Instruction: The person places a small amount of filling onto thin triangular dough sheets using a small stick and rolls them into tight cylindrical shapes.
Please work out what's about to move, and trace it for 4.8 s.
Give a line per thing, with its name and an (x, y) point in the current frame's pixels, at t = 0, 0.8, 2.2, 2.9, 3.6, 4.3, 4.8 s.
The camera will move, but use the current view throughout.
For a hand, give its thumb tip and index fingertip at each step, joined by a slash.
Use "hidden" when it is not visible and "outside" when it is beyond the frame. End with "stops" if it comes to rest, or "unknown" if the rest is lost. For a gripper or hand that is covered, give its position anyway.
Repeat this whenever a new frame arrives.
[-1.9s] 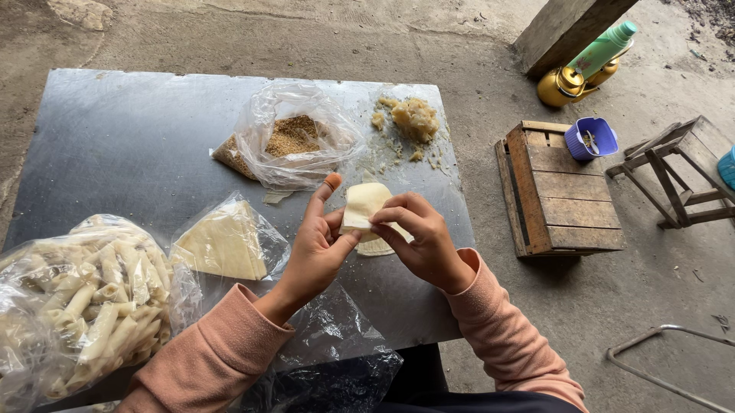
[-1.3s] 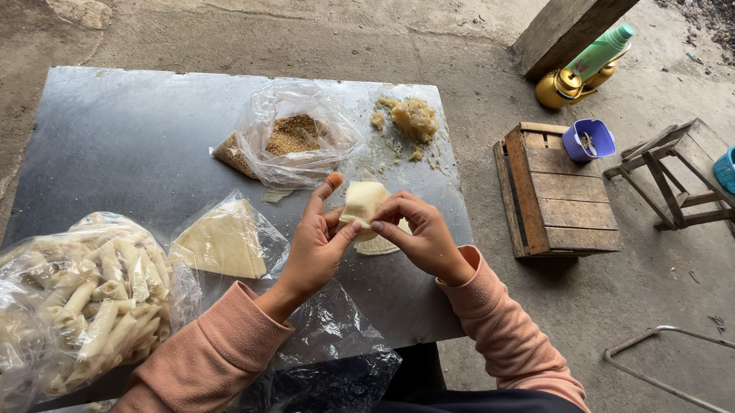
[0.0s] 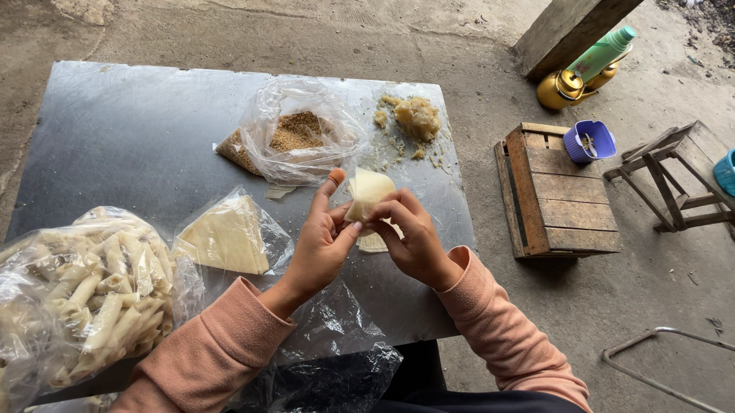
stack of triangular dough sheets: (369, 194) (363, 203) (350, 192) (353, 194) (370, 206) (339, 182) (350, 191)
thin triangular dough sheet: hidden hidden (383, 220) (386, 221) (391, 236) hidden hidden
left hand: (359, 224)/(336, 172) (352, 213)/(340, 176) (326, 195)/(318, 164) (328, 195)/(321, 166) (351, 209)/(345, 176) (325, 188)/(306, 153) (340, 196)/(323, 159)
right hand: (371, 227)/(373, 219) (377, 221)/(382, 203) (386, 236)/(378, 228) (391, 240)/(381, 233) (377, 247)/(396, 216) (405, 223)/(399, 217) (390, 259)/(386, 244)

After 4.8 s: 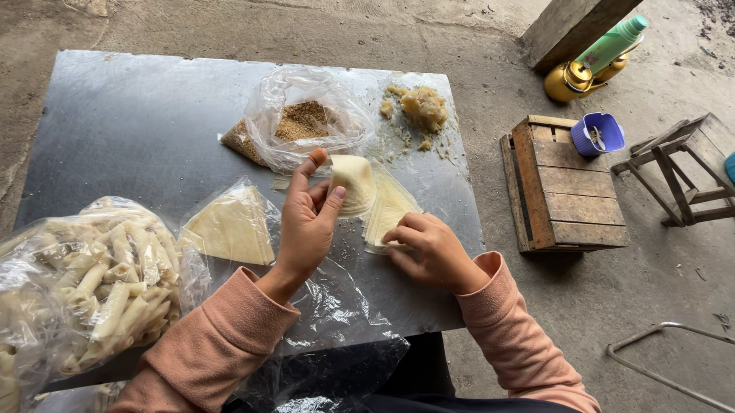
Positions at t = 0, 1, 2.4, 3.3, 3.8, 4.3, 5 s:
stack of triangular dough sheets: (351, 185) (377, 217) (380, 208) (342, 185) (344, 184) (346, 186) (391, 230)
thin triangular dough sheet: (389, 218) (390, 236) (390, 236) (390, 236) hidden hidden hidden
thin triangular dough sheet: hidden hidden hidden (442, 187) (392, 224) (394, 227) (401, 244)
left hand: (342, 190)/(324, 152) (376, 227)/(360, 181) (373, 221)/(363, 179) (335, 195)/(315, 163) (336, 193)/(314, 160) (339, 196)/(318, 162) (390, 244)/(383, 202)
right hand: (392, 254)/(388, 239) (391, 236)/(388, 232) (387, 230)/(388, 225) (448, 191)/(450, 187) (400, 253)/(390, 242) (401, 255)/(389, 244) (389, 256)/(400, 222)

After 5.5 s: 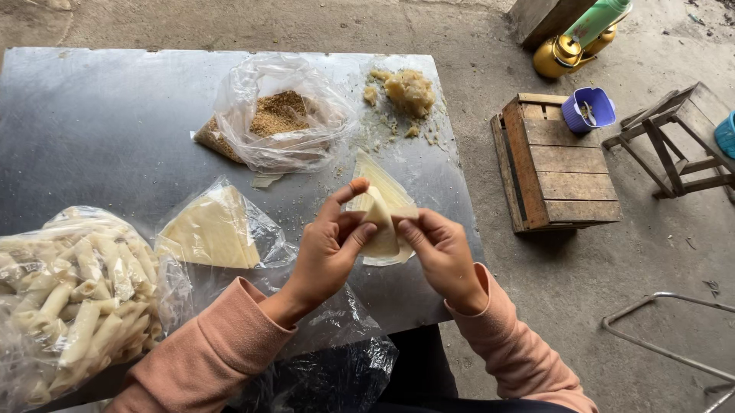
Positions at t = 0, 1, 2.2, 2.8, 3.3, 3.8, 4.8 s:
stack of triangular dough sheets: (378, 224) (347, 194) (372, 199) (373, 207) (367, 206) (366, 214) (373, 228)
thin triangular dough sheet: hidden (393, 210) (390, 268) stops
left hand: (372, 230)/(365, 184) (337, 202)/(323, 164) (363, 227)/(345, 168) (377, 235)/(352, 176) (370, 225)/(352, 176) (371, 226)/(357, 180) (367, 225)/(348, 180)
right hand: (401, 228)/(391, 218) (416, 217)/(406, 203) (377, 245)/(379, 220) (385, 226)/(380, 221) stops

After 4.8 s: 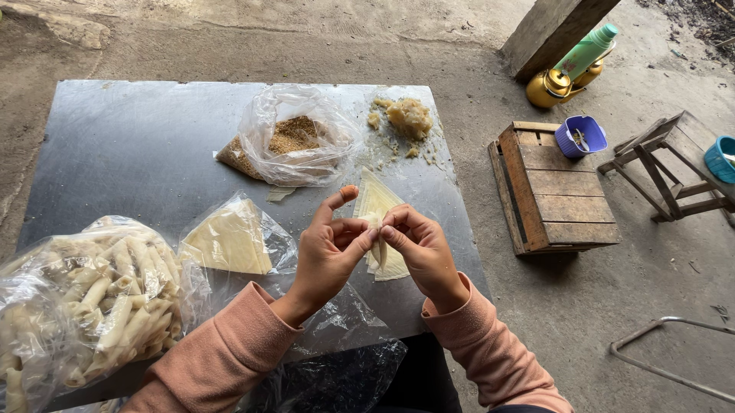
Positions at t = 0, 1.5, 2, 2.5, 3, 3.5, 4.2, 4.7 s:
stack of triangular dough sheets: (377, 235) (347, 199) (348, 201) (360, 209) (383, 244) (359, 208) (358, 209) (393, 226)
thin triangular dough sheet: hidden (445, 203) (408, 246) (396, 254) (397, 272) (397, 272) hidden hidden
thin triangular dough sheet: hidden hidden hidden hidden hidden (426, 213) (406, 256) (395, 269)
left hand: (372, 232)/(354, 192) (328, 206)/(315, 175) (331, 207)/(317, 175) (344, 213)/(331, 180) (381, 244)/(371, 204) (346, 212)/(332, 184) (346, 211)/(331, 182) (381, 224)/(370, 187)
right hand: (386, 230)/(384, 230) (461, 207)/(454, 197) (403, 267)/(388, 254) (395, 286)/(384, 251) (387, 254)/(379, 231) (448, 219)/(437, 207) (411, 273)/(397, 257) (438, 224)/(412, 210)

